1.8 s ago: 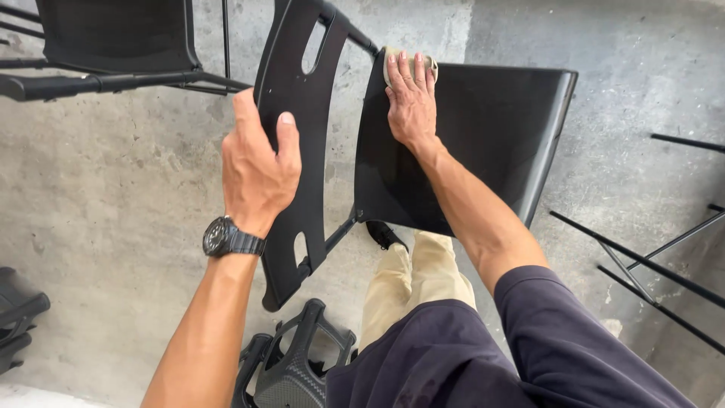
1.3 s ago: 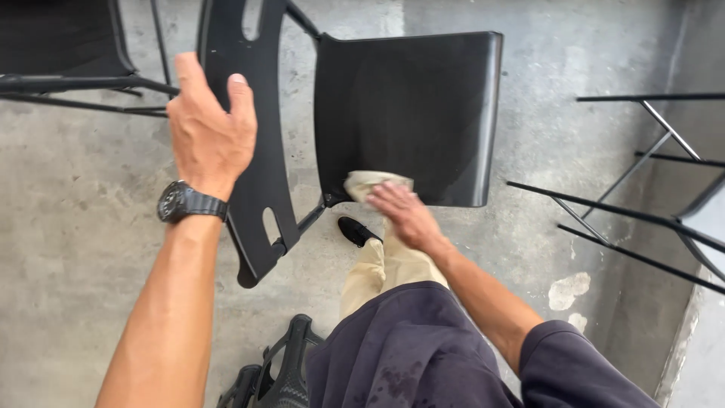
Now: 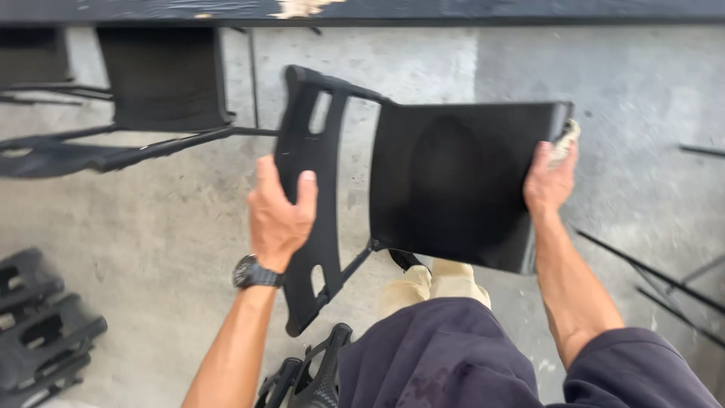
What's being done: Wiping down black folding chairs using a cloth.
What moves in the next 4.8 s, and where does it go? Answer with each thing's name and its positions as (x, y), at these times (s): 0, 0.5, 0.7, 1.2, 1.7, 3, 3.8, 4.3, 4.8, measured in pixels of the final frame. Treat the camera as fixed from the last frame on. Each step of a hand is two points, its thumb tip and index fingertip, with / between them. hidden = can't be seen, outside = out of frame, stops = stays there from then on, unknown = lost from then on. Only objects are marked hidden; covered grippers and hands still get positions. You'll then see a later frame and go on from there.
beige cleaning cloth: (563, 143) (350, 90) (306, 150) (266, 204) (284, 222) (320, 263) (282, 104) (324, 213) (324, 173)
black chair with slotted backrest: (402, 187) (335, 243) (259, 280) (220, 284) (215, 279) (281, 263) (264, 208) (232, 177) (232, 177)
left hand: (301, 178)/(280, 158) (288, 183)/(273, 147) (242, 207)/(238, 150) (223, 207)/(271, 170) (232, 209)/(278, 176) (291, 196)/(307, 149) (259, 120)/(224, 53) (323, 156)/(321, 71) (288, 202)/(298, 120)
right hand: (543, 143)/(572, 139) (377, 99)/(373, 76) (290, 187)/(291, 154) (255, 247)/(267, 213) (275, 266)/(280, 235) (319, 270)/(321, 253) (283, 155)/(269, 130) (323, 201)/(322, 198) (335, 148)/(336, 144)

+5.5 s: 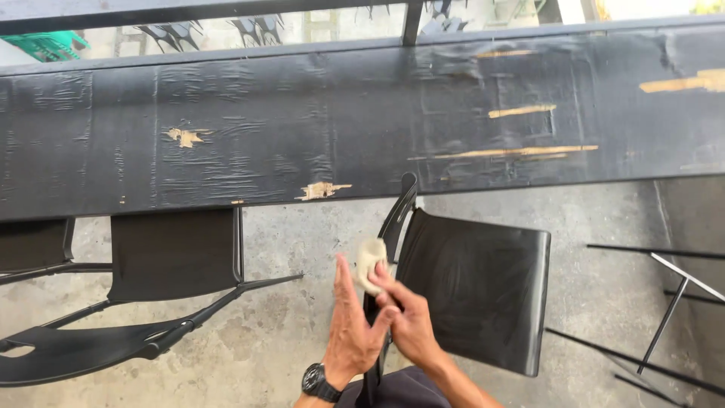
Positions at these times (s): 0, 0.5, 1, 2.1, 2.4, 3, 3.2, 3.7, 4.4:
beige cleaning cloth: (372, 263) (430, 216) (376, 277) (356, 336) (382, 294) (386, 235) (384, 271) (390, 250) (356, 310)
black chair with slotted backrest: (442, 283) (439, 318) (414, 329) (394, 293) (428, 280) (496, 284) (495, 288) (474, 297) (355, 303)
left hand: (394, 311)/(338, 260) (398, 297)/(362, 257) (371, 303)/(351, 258) (333, 281)/(330, 241) (355, 279)/(342, 238) (402, 284)/(365, 242) (406, 287)/(371, 242) (396, 287)/(362, 239) (363, 304)/(340, 256)
right hand: (378, 295)/(371, 275) (447, 211)/(435, 204) (370, 312)/(361, 314) (351, 311)/(349, 308) (390, 280)/(382, 281) (382, 265)/(379, 243) (383, 301)/(373, 290) (400, 253)/(396, 245) (348, 344)/(346, 348)

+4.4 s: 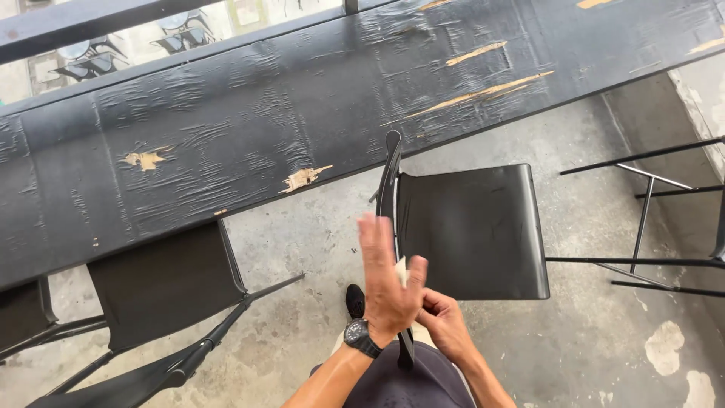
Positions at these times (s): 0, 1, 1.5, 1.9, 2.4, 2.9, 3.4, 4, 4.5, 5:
beige cleaning cloth: (402, 272) (413, 240) (417, 226) (436, 186) (422, 196) (418, 193) (418, 214) (429, 267) (420, 185) (482, 152)
black chair with slotted backrest: (442, 236) (442, 236) (512, 202) (529, 180) (518, 177) (516, 216) (504, 223) (488, 216) (479, 218) (456, 251)
left hand: (418, 258)/(382, 221) (467, 232)/(450, 189) (448, 224)/(408, 175) (443, 213)/(402, 175) (440, 210)/(400, 173) (439, 211)/(402, 173) (442, 215)/(403, 176) (415, 192)/(382, 178) (402, 201)/(376, 186) (423, 287)/(430, 264)
right hand: (405, 304)/(404, 309) (412, 245)/(410, 260) (408, 233)/(419, 245) (433, 188)/(431, 192) (419, 220)/(406, 219) (417, 216)/(408, 215) (421, 248)/(410, 225) (428, 264)/(419, 283) (421, 196)/(407, 184) (483, 159)/(478, 127)

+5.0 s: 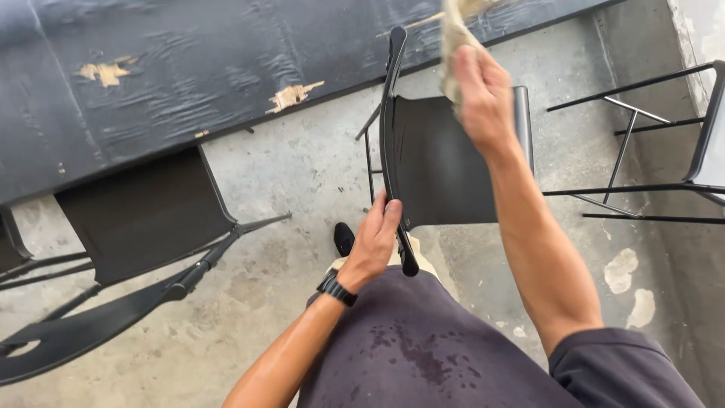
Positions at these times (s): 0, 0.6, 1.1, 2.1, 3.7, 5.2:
beige cleaning cloth: (459, 43) (469, 213) (420, 162) (469, 77) (477, 165) (432, 137)
black chair with slotted backrest: (431, 161) (427, 156) (443, 106) (440, 96) hidden (470, 103)
left hand: (396, 200)/(405, 181) (408, 142)/(389, 104) (412, 104)/(400, 70) (393, 94)/(388, 72) unknown
right hand: (459, 51)/(455, 14) (485, 198)/(453, 199) (424, 185)/(410, 169) (471, 90)/(469, 70) (468, 193)/(468, 173) (433, 155)/(421, 146)

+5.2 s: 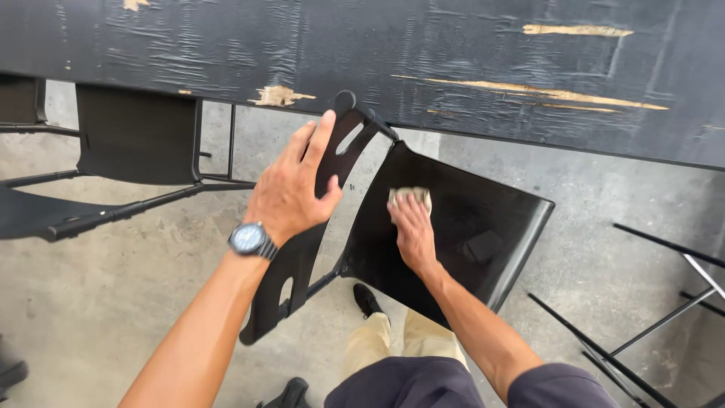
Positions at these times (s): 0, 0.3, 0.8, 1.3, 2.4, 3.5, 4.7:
beige cleaning cloth: (409, 199) (429, 258) (360, 274) (266, 243) (310, 267) (234, 185) (282, 194)
black chair with slotted backrest: (385, 227) (346, 240) (328, 261) (334, 270) (328, 267) (339, 279) (362, 260)
left hand: (330, 178)/(331, 113) (277, 161)/(264, 140) (238, 271)/(244, 248) (243, 284)/(207, 252) (260, 286)/(217, 250) (278, 320)/(245, 300) (287, 337)/(244, 319)
right hand: (399, 218)/(390, 203) (413, 271)/(408, 258) (357, 273)/(370, 247) (256, 266)/(263, 229) (308, 277)/(304, 263) (247, 185)/(247, 201) (301, 201)/(291, 201)

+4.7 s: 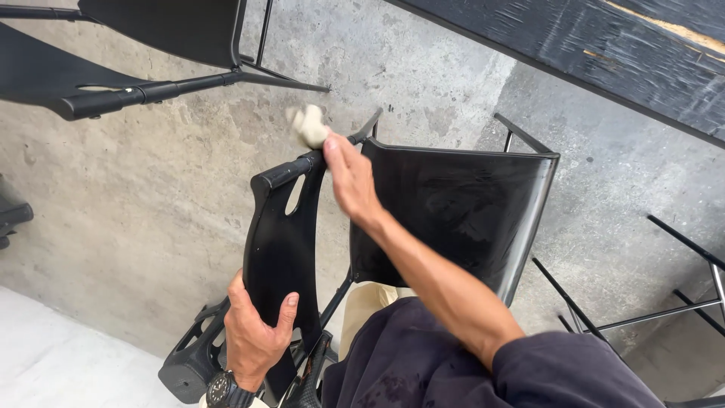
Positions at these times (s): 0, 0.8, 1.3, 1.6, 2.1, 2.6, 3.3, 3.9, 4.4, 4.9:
beige cleaning cloth: (309, 126) (323, 191) (282, 279) (276, 264) (323, 174) (268, 220) (259, 172) (302, 289) (318, 343) (221, 296)
black chair with slotted backrest: (391, 227) (378, 240) (358, 254) (349, 266) (343, 252) (350, 262) (346, 268) (343, 285) (334, 294) (322, 280)
left hand: (294, 296)/(247, 266) (286, 293)/(252, 258) (244, 292)/(240, 234) (229, 286)/(233, 231) (237, 278)/(231, 235) (228, 278)/(238, 236) (217, 279)/(236, 230) (227, 268)/(250, 226) (227, 302)/(245, 235) (299, 349)/(290, 319)
right hand: (333, 141)/(318, 135) (320, 202)/(319, 229) (268, 290)/(276, 299) (264, 259)/(280, 286) (328, 170)/(329, 175) (254, 251)/(259, 229) (251, 214)/(259, 172) (295, 318)/(304, 278) (340, 350)/(333, 361) (207, 325)/(222, 309)

